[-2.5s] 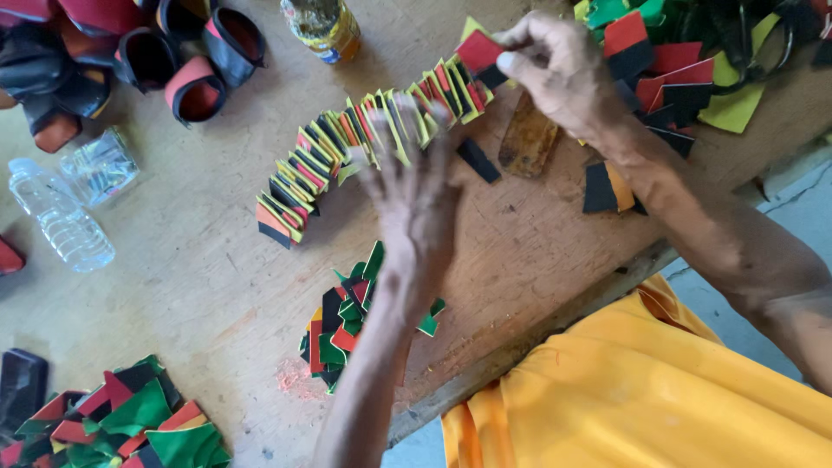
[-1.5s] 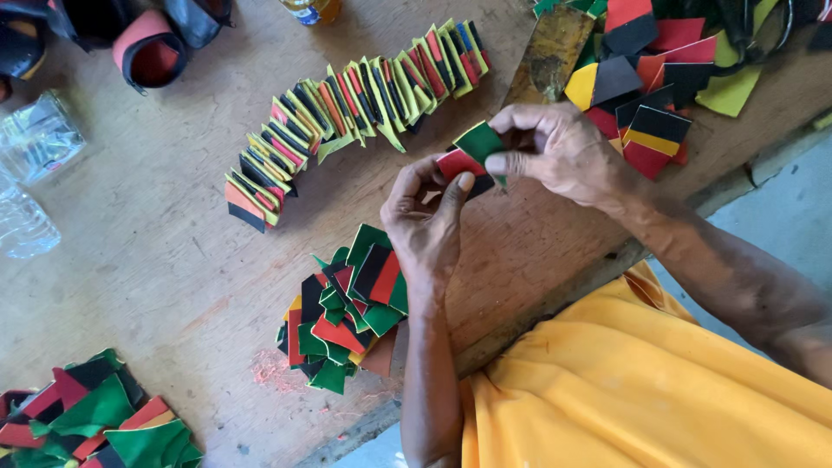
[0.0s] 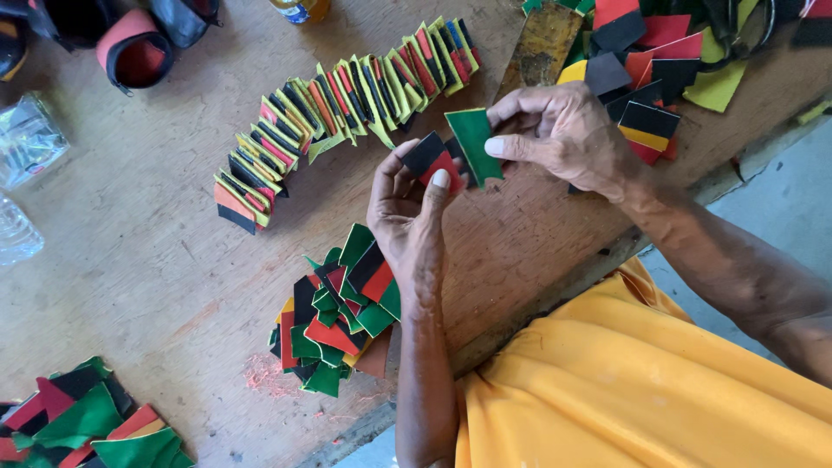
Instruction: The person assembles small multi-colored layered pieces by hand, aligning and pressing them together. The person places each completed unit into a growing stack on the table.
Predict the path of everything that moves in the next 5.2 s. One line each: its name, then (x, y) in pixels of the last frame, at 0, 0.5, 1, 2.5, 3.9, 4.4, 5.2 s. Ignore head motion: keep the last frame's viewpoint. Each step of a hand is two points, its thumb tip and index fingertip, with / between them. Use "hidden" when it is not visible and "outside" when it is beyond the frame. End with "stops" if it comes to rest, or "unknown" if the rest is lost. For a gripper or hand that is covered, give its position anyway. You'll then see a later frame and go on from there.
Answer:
left hand: (442, 172)/(415, 141) (441, 172)/(415, 145) (444, 172)/(416, 146) (444, 175)/(418, 146) (456, 179)/(430, 150) (458, 180)/(429, 148) (449, 173)/(435, 156)
right hand: (493, 149)/(483, 128) (488, 154)/(478, 137) (487, 155)/(477, 140) (482, 151)/(479, 130) (476, 176)/(468, 136) (475, 177)/(468, 141) (474, 171)/(474, 153)

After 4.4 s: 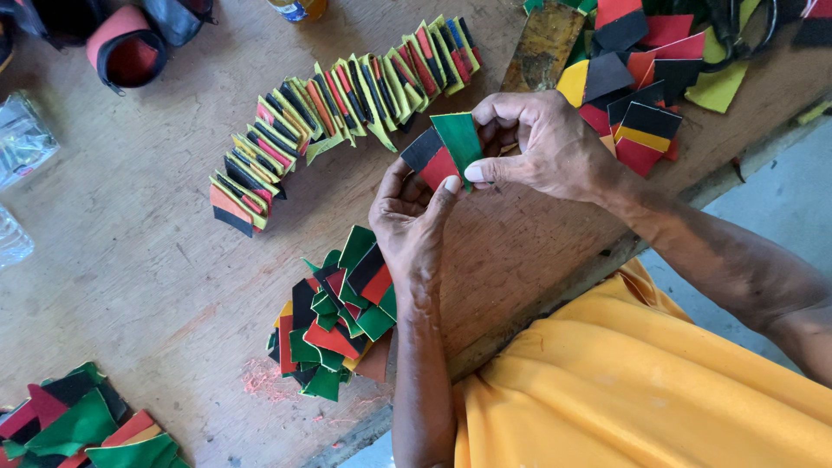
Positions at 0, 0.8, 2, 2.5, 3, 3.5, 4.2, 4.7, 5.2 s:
red and black leather piece: (432, 159) (434, 167) (444, 183) (448, 190) (467, 209) (457, 190) (442, 170) (441, 177) (391, 200)
green leather piece: (459, 142) (464, 152) (470, 167) (475, 178) (490, 197) (484, 175) (472, 156) (469, 159) (428, 190)
left hand: (454, 180)/(425, 148) (445, 173)/(431, 156) (444, 174)/(430, 150) (443, 175)/(421, 150) (457, 183)/(436, 151) (458, 176)/(430, 144) (459, 179)/(431, 148) (461, 184)/(440, 161) (415, 195)/(378, 181)
right hand: (472, 177)/(465, 140) (471, 171)/(471, 153) (468, 164)/(465, 147) (465, 168)/(466, 155) (466, 180)/(467, 166) (486, 173)/(480, 159) (489, 180)/(485, 166) (476, 186)/(479, 181) (460, 188)/(455, 142)

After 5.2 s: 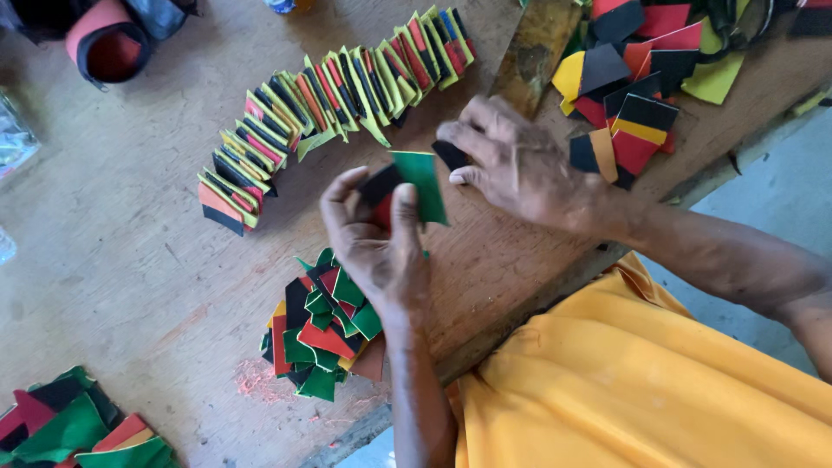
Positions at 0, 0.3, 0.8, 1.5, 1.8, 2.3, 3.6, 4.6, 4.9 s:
red and black leather piece: (383, 195) (457, 199) (457, 202) (470, 190) (466, 191) (460, 200) (459, 195) (391, 254) (368, 273)
green leather piece: (421, 183) (482, 189) (488, 197) (495, 206) (493, 214) (488, 218) (487, 197) (405, 260) (413, 260)
small black rubbing tool: (451, 153) (511, 121) (460, 174) hidden hidden hidden (505, 158) (552, 144) (569, 139)
left hand: (408, 190)/(370, 175) (460, 215)/(426, 175) (468, 225)/(450, 204) (460, 248)/(463, 211) (466, 253)/(461, 208) (468, 254)/(460, 206) (473, 212)/(429, 173) (427, 257)/(401, 230) (481, 135)/(465, 79)
right hand: (453, 180)/(447, 134) (504, 115)/(520, 96) (447, 181)/(467, 168) (500, 196)/(505, 183) (463, 196)/(470, 180) (432, 189)/(439, 180) (486, 147)/(478, 133) (470, 177)/(462, 154) (496, 32)/(501, 7)

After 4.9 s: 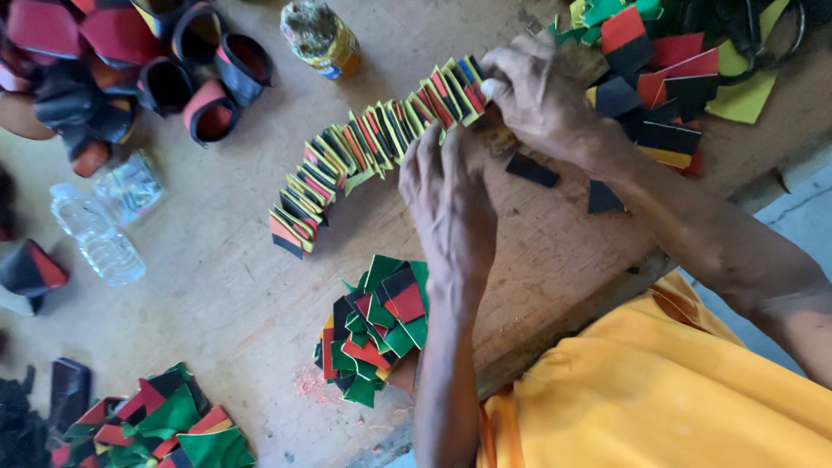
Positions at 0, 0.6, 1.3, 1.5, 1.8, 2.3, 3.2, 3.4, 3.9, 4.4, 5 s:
red and black leather piece: (476, 88) (478, 82) (476, 148) (471, 174) (459, 176) (489, 129) (463, 158) (463, 158) (463, 159) (467, 162) (472, 177)
green leather piece: hidden hidden hidden hidden hidden (419, 164) (429, 174) (430, 174) (431, 176) (434, 177) (441, 190)
left hand: (474, 169)/(454, 126) (471, 118)/(453, 72) (450, 143)/(446, 116) (446, 171)/(437, 145) (433, 180)/(418, 171) (413, 179)/(401, 161) (430, 179)/(410, 160) (433, 180)/(411, 160) (433, 181)/(412, 162) (438, 182)/(418, 159) (442, 184)/(429, 162)
right hand: (488, 84)/(490, 64) (492, 75)/(482, 60) (494, 146)/(490, 137) (492, 180)/(439, 161) (491, 174)/(441, 176) (494, 138)/(494, 118) (479, 166)/(470, 133) (478, 166)/(470, 132) (479, 166)/(470, 133) (474, 157)/(470, 137) (458, 169)/(457, 155)

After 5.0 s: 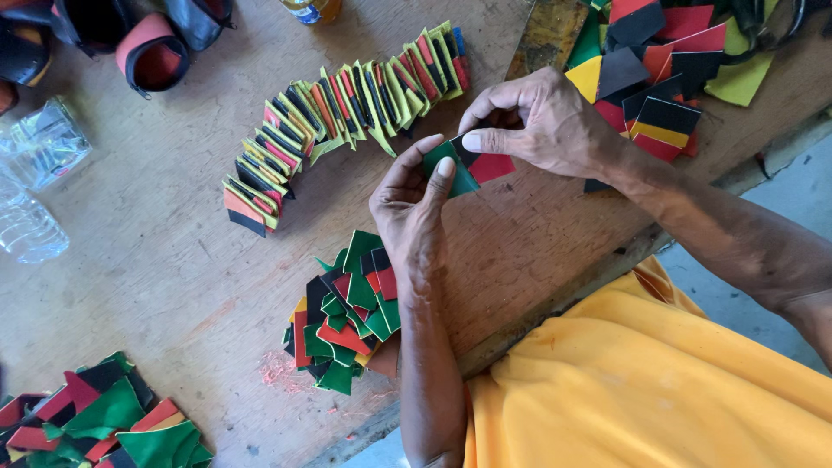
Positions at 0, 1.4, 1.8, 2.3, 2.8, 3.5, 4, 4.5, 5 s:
red and black leather piece: (484, 157) (483, 148) (482, 151) (481, 154) (478, 151) (478, 140) (478, 144) (483, 144) (490, 166)
green leather piece: (449, 170) (450, 167) (449, 170) (448, 172) (444, 165) (444, 155) (439, 156) (447, 160) (456, 181)
left hand: (451, 164)/(435, 139) (452, 168)/(440, 139) (452, 167)/(437, 142) (452, 170)/(436, 147) (449, 163)/(435, 140) (454, 168)/(440, 142) (453, 168)/(436, 145) (463, 171)/(450, 150) (455, 176)/(446, 159)
right hand: (469, 147)/(468, 132) (475, 157)/(474, 140) (471, 159)/(473, 143) (468, 162)/(470, 146) (469, 166)/(469, 147) (476, 168)/(473, 152) (476, 167)/(465, 149) (471, 164)/(474, 158) (492, 107)/(484, 109)

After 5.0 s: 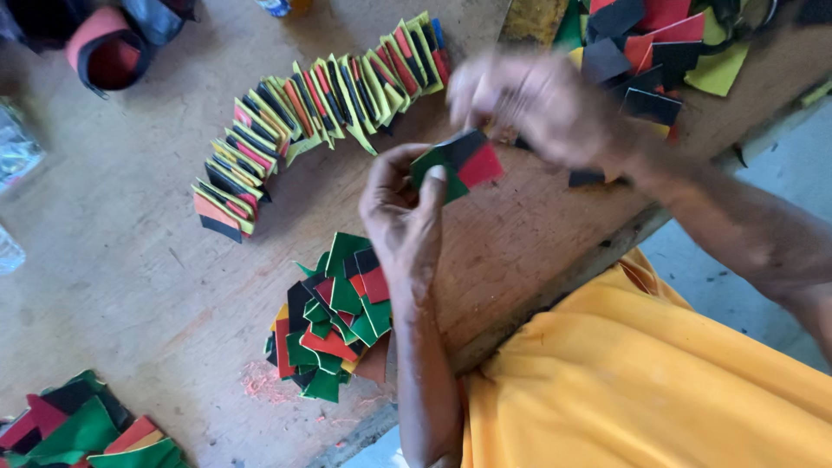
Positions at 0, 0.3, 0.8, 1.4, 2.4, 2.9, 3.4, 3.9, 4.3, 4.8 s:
small black rubbing tool: hidden (523, 141) (520, 137) (444, 160) (510, 117) (510, 117) (510, 117) (510, 117) (510, 117) hidden
red and black leather piece: (473, 157) (469, 165) (469, 172) hidden (438, 250) (421, 285) (414, 294) (414, 294) (414, 294) hidden
green leather piece: (439, 174) (446, 198) (443, 191) (439, 190) (410, 247) (399, 262) (388, 277) (388, 277) (388, 277) hidden
red, black and blue layered piece: hidden hidden hidden hidden hidden hidden (458, 48) (462, 48) (465, 82) (458, 139)
left hand: (437, 170)/(428, 151) (443, 189)/(430, 168) (438, 205)/(421, 178) (446, 204)/(437, 190) (404, 244)/(401, 215) (383, 255)/(370, 211) (480, 119)/(439, 47) (461, 98)/(442, 42) (430, 108)/(418, 71) (420, 151)/(424, 135)
right hand: (474, 97)/(465, 99) (487, 123)/(489, 84) (523, 145)/(527, 118) (438, 166)/(455, 155) (444, 224)/(434, 206) (439, 285)/(425, 266) (460, 60)/(464, 17) (472, 36)/outside (507, 80)/(512, 62) (514, 154)/(441, 151)

